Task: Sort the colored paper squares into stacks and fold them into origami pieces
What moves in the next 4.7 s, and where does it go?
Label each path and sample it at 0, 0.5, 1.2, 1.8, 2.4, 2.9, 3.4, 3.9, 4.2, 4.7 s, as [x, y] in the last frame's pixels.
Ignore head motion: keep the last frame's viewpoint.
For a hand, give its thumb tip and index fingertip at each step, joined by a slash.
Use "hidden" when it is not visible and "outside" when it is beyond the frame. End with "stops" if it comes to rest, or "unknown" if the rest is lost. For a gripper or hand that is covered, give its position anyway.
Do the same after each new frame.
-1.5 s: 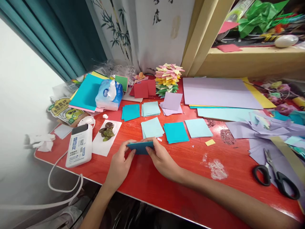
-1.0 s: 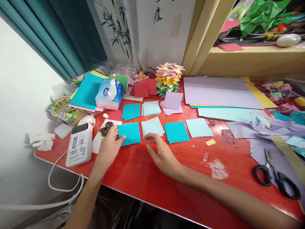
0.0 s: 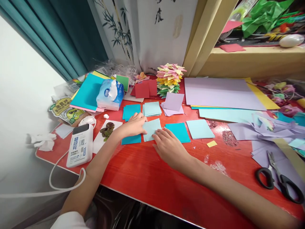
light blue paper square stack: [152, 129] [155, 126] [152, 127] [153, 133] [155, 137] stops
teal paper square stack: [178, 132] [178, 132] [178, 132] [178, 132] [175, 133] [179, 121] [181, 122] [179, 124] [181, 123] [177, 127]
left hand: [147, 132]/[147, 125] [150, 127]/[154, 119] [148, 126]/[149, 123] [149, 130]/[149, 129] [172, 126]/[168, 124] [173, 122]/[172, 121] [172, 122]/[175, 118] [171, 123]/[176, 114] [172, 123]/[180, 118] [172, 122]/[174, 118]
right hand: [155, 143]/[153, 140] [160, 127]/[158, 119] [166, 120]/[164, 112] [181, 130]/[174, 118] [177, 143]/[171, 118] [175, 126]/[178, 100] [182, 122]/[182, 114] [183, 123]/[183, 113] [186, 123]/[185, 117] [184, 122]/[184, 122]

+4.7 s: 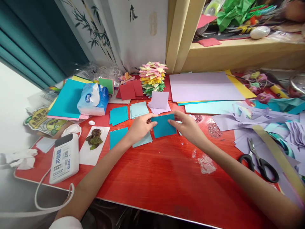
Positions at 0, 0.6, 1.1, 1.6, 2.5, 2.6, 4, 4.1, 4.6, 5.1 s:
teal paper square stack: [163, 126] [163, 131] [163, 131] [163, 131] [163, 131] [163, 131] [163, 131] [163, 131] [163, 131] [159, 130]
light blue paper square stack: [188, 124] [186, 125] [188, 124] [191, 116] [181, 125] stops
white tissue with green scraps: [94, 144] [94, 144] [94, 144] [94, 144] [94, 144] [94, 144] [87, 145] [85, 144] [87, 138] [87, 138]
left hand: [157, 122]/[160, 118] [162, 123]/[164, 118] [182, 127]/[181, 123] [179, 120]/[186, 116] [104, 135]/[102, 129] [92, 136]/[93, 132] [81, 132]/[86, 133] [80, 132]/[85, 133] [117, 147]/[119, 131] [139, 148]/[140, 132]
right hand: [169, 121]/[169, 121] [191, 130]/[189, 113] [189, 133]/[188, 110] [193, 120]/[191, 116] [190, 120]/[192, 113] [189, 119]/[191, 112] [181, 125]/[182, 128] [181, 126]/[182, 128] [173, 131]/[172, 129] [164, 137]/[160, 130]

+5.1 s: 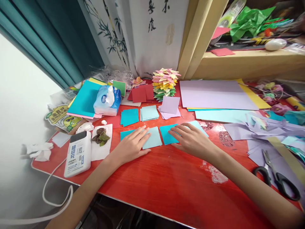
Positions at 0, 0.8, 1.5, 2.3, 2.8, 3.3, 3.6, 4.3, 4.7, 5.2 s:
light blue paper square stack: [152, 137] [154, 132] stops
teal paper square stack: [169, 134] [169, 130] [172, 129] stops
light blue paper square stack: [198, 128] [198, 128] [192, 129] [191, 127] stops
bunch of teal and light blue paper squares: hidden hidden hidden hidden hidden hidden hidden [130, 115] [133, 112] [174, 146]
left hand: [150, 150]/[151, 134] [150, 142]/[152, 133] [127, 151]/[131, 140] [128, 140]/[133, 132] [133, 119]/[134, 115] [129, 117]/[135, 112] [136, 120]/[135, 115] [134, 120]/[135, 116] [126, 115]/[134, 107] [173, 159]/[171, 153]
right hand: [175, 141]/[170, 134] [173, 138]/[169, 132] [199, 137]/[194, 130] [199, 134]/[193, 131] [186, 156]/[190, 154] [175, 175]/[177, 176] [175, 174]/[177, 175] [174, 175]/[177, 176] [177, 171]/[170, 168] [181, 147]/[172, 145]

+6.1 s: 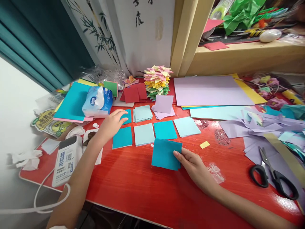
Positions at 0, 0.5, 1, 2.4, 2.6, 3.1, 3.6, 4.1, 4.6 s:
left hand: [130, 119]/[131, 114] [126, 124]/[126, 115] [124, 122]/[125, 116] [127, 122]/[125, 114] [127, 124]/[125, 115] [125, 124]/[127, 117] [124, 124]/[127, 117] [122, 121]/[125, 119] [117, 117]/[117, 116]
right hand: [175, 152]/[177, 162] [174, 154]/[183, 165] [173, 154]/[183, 165] [176, 152]/[174, 160] [176, 152]/[174, 161] [176, 153]/[175, 161] [176, 154]/[175, 162] [175, 154]/[174, 162] [176, 151]/[172, 157]

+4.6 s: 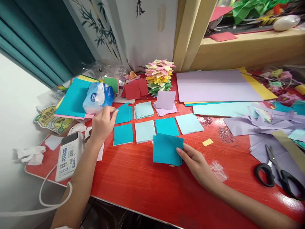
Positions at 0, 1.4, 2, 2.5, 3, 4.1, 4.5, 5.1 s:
bunch of teal and light blue paper squares: [168, 149] [175, 150] [175, 150] [170, 157] [170, 157] [170, 156] [177, 142] [175, 146]
left hand: [117, 113]/[117, 112] [168, 151]/[168, 149] [162, 141]/[162, 141] [148, 116]/[148, 106] [141, 112]/[147, 106] [141, 110]/[144, 108] [175, 151]/[184, 146] [153, 116]/[155, 109]
right hand: [177, 148]/[173, 154] [183, 152]/[181, 143] [181, 152]/[177, 149] [177, 155]/[172, 152] [176, 154]/[171, 153] [177, 153]/[176, 156] [187, 141]/[178, 136] [184, 145]/[175, 142]

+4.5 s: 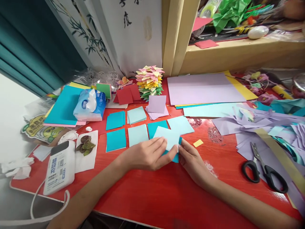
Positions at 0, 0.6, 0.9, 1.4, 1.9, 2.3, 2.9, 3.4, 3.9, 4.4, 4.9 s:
bunch of teal and light blue paper squares: [168, 145] [166, 150] [165, 150] [165, 151] [166, 149] [165, 150] [165, 151] [165, 151] [166, 148] [169, 143] [173, 143]
left hand: [166, 154]/[174, 149] [145, 120]/[147, 114] [141, 120]/[142, 113] [138, 116]/[141, 116] [135, 114]/[133, 118] [136, 114]/[132, 116] [137, 115]/[137, 109] [137, 115]/[141, 111] [139, 115]/[139, 113] [160, 138]/[160, 135] [164, 144]/[164, 131]
right hand: [177, 143]/[169, 139] [174, 148]/[166, 145] [173, 148]/[166, 145] [173, 148]/[166, 146] [176, 147]/[178, 129] [175, 149]/[169, 135] [174, 151]/[164, 142] [174, 151]/[162, 143] [176, 148]/[173, 132] [180, 143]/[180, 128] [181, 146]/[181, 131]

